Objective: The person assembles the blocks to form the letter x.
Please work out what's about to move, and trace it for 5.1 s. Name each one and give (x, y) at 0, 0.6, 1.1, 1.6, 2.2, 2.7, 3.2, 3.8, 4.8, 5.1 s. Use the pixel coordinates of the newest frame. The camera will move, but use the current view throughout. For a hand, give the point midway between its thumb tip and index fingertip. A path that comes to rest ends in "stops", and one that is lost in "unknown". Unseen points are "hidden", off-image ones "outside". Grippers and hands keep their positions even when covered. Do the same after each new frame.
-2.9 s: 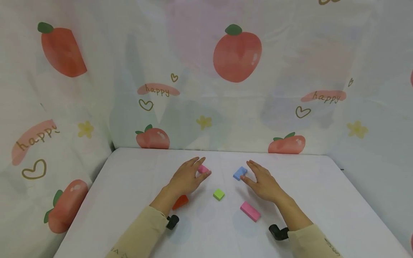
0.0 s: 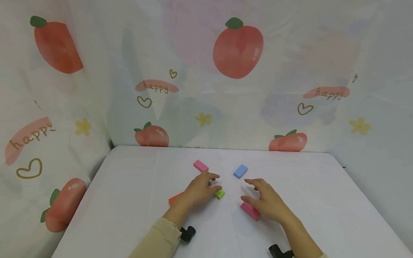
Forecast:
right hand: (249, 189) (250, 195) (252, 202) (253, 206) (253, 207) (252, 208) (250, 208) (248, 206) stops

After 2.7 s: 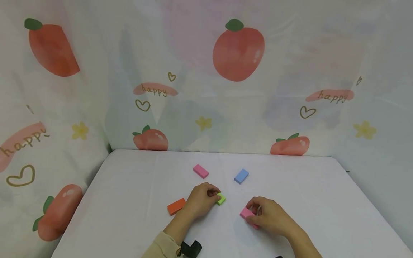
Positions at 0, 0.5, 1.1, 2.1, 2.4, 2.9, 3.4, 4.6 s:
long pink block: (249, 218) (248, 218) (245, 217) (244, 217) stops
right hand: (253, 215) (252, 214) (249, 213) (247, 213) stops

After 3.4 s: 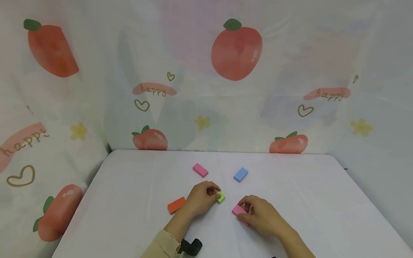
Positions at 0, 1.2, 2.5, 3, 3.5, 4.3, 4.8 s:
long pink block: (241, 214) (241, 214) (239, 213) (237, 212) (236, 211) stops

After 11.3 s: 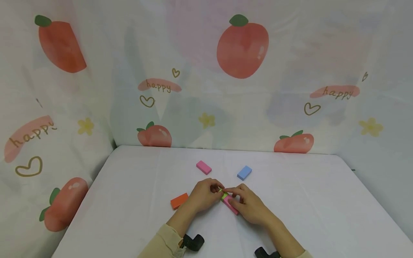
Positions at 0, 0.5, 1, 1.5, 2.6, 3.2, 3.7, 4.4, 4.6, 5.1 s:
left hand: (230, 190) (230, 191) (229, 191) (228, 191) (214, 189) (206, 191) (201, 194) (194, 199) stops

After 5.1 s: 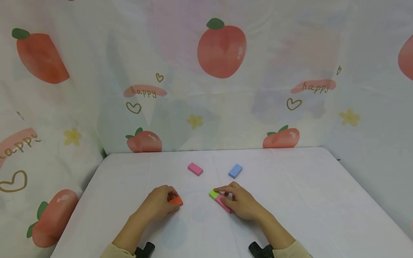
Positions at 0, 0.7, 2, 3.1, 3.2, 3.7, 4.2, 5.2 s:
orange block: (175, 204) (177, 204) (182, 205) (187, 204) (187, 204) (189, 204) (192, 204) (196, 204)
left hand: (186, 202) (188, 203) (194, 204) (198, 204) (199, 204) (201, 204) (203, 204) (208, 204)

